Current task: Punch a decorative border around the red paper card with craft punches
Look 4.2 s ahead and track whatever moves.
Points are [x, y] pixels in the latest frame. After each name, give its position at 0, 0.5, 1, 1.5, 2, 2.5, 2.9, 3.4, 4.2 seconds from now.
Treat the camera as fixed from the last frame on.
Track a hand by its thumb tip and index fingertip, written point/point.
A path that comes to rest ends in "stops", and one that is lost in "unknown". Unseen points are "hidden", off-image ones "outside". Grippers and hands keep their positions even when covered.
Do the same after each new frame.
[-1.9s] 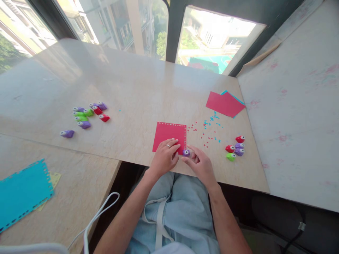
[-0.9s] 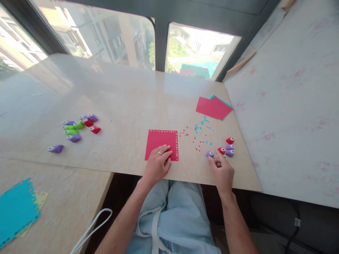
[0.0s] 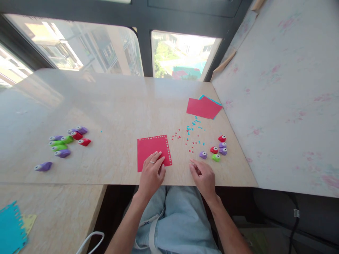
purple craft punch: [203, 155] [203, 155] [203, 155] [203, 155] [210, 148] [210, 140] stops
red craft punch: [85, 142] [85, 142] [85, 142] [85, 142] [85, 142] [85, 142] [85, 142] [85, 142] [120, 142]
red craft punch: [214, 150] [214, 150] [214, 150] [214, 150] [216, 149] [218, 145] [218, 142] stops
green craft punch: [216, 157] [216, 157] [216, 157] [216, 157] [216, 156] [226, 156] stops
left hand: [162, 164]/[166, 158] [152, 147]/[152, 138] [147, 143]/[145, 144] [139, 155]/[137, 154] [135, 155]/[135, 155] [133, 160]/[136, 158] [130, 160]/[135, 158] [85, 151]/[75, 146] [120, 147]/[117, 139]
right hand: [192, 164]/[190, 161] [191, 164]/[188, 163] [191, 164]/[189, 163] [191, 164]/[189, 163] [193, 160]/[199, 151] [204, 154]/[206, 145] [207, 156]/[206, 151] [208, 155]/[208, 149] [204, 156]/[202, 151]

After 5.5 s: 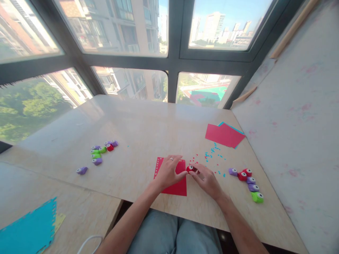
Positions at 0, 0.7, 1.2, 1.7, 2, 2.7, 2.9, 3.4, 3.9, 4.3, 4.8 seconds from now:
red paper card with punched border: [172, 176] [172, 178] [172, 183] [170, 183] [172, 183] [172, 183] [172, 180] [171, 179] [174, 179] stops
red craft punch: [191, 169] [195, 161] [200, 163] [192, 166] [203, 156] [203, 152] [198, 157] [191, 164] stops
left hand: [186, 172]/[184, 158] [184, 168]/[182, 163] [170, 158]/[171, 169] [163, 154]/[170, 165] [167, 154]/[172, 165] [168, 155]/[173, 166] [169, 156]/[176, 163] [181, 163]/[181, 162] stops
right hand: [190, 172]/[188, 166] [197, 162]/[195, 157] [204, 163]/[201, 158] [197, 166]/[193, 161] [208, 155]/[206, 152] [206, 152]/[204, 148] [202, 158]/[201, 152] [193, 165]/[188, 160] stops

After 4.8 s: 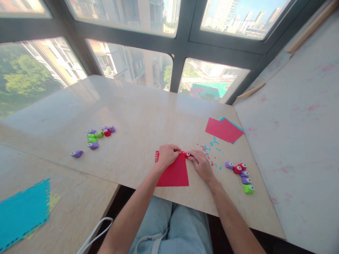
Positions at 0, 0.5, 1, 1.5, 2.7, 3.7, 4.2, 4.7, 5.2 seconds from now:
left hand: [178, 152]/[181, 151] [179, 151]/[181, 151] [180, 151]/[181, 151] [179, 150]/[180, 149] [182, 151]/[181, 150] [179, 169]/[179, 157] stops

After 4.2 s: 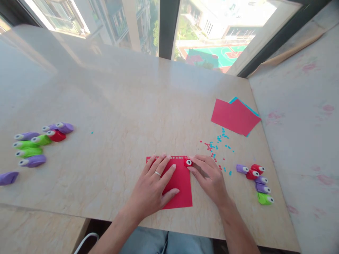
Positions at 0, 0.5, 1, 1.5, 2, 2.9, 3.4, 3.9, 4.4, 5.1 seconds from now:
left hand: [176, 187]/[176, 167] [177, 188]/[178, 168] [178, 186]/[178, 167] [177, 185]/[178, 166] [176, 184]/[177, 166] [190, 193]/[189, 182] [189, 193]/[188, 182] [189, 192]/[189, 183] [187, 192]/[188, 183] [186, 190]/[188, 184]
right hand: [192, 167]/[189, 159] [193, 166]/[189, 157] [193, 167]/[188, 158] [192, 167]/[188, 157] [191, 167]/[190, 155] [195, 161]/[195, 157] [190, 162]/[194, 163] [188, 162]/[197, 163] [188, 161]/[198, 162] [189, 163]/[197, 165]

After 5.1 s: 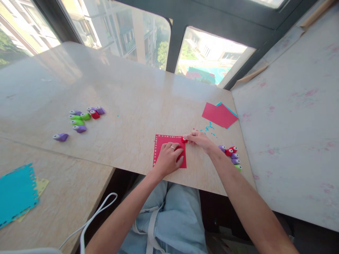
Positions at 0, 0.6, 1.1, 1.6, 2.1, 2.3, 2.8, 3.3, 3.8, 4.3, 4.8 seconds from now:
red craft punch: [184, 140] [185, 140] [188, 141] [205, 146] [212, 147] stops
purple craft punch: [80, 128] [80, 128] [80, 128] [80, 128] [80, 128] [80, 128] [80, 128] [80, 128] [86, 130] [91, 128] [110, 129]
left hand: [182, 156]/[183, 153] [181, 156]/[182, 154] [179, 155]/[182, 153] [179, 155]/[182, 152] [178, 155]/[181, 152] [177, 155]/[180, 153] [153, 141]/[156, 140] [78, 132]/[69, 129] [86, 134]/[79, 128] [95, 131]/[87, 127] [112, 134]/[104, 126]
right hand: [184, 137]/[189, 141] [183, 142]/[185, 139] [186, 143]/[186, 142] [206, 145]/[206, 145] [193, 149]/[190, 145] [191, 150]/[186, 148] [191, 153]/[189, 150] stops

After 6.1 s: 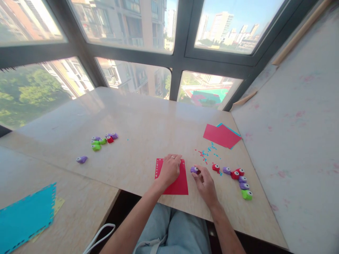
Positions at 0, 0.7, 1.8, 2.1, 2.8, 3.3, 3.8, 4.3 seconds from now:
purple craft punch: [195, 170] [194, 168] [189, 163] [188, 163] [188, 163] [188, 163] [187, 164] [186, 161]
left hand: [178, 162]/[183, 156] [180, 160]/[183, 161] [184, 159]/[186, 158] [185, 158]/[186, 157] [183, 154]/[185, 153] [174, 169]/[172, 159] stops
right hand: [195, 173]/[194, 167] [194, 170]/[194, 166] [190, 165]/[188, 161] [189, 166]/[188, 160] [188, 166]/[187, 159] [190, 165]/[188, 161] [190, 167]/[188, 162] [191, 164]/[187, 158]

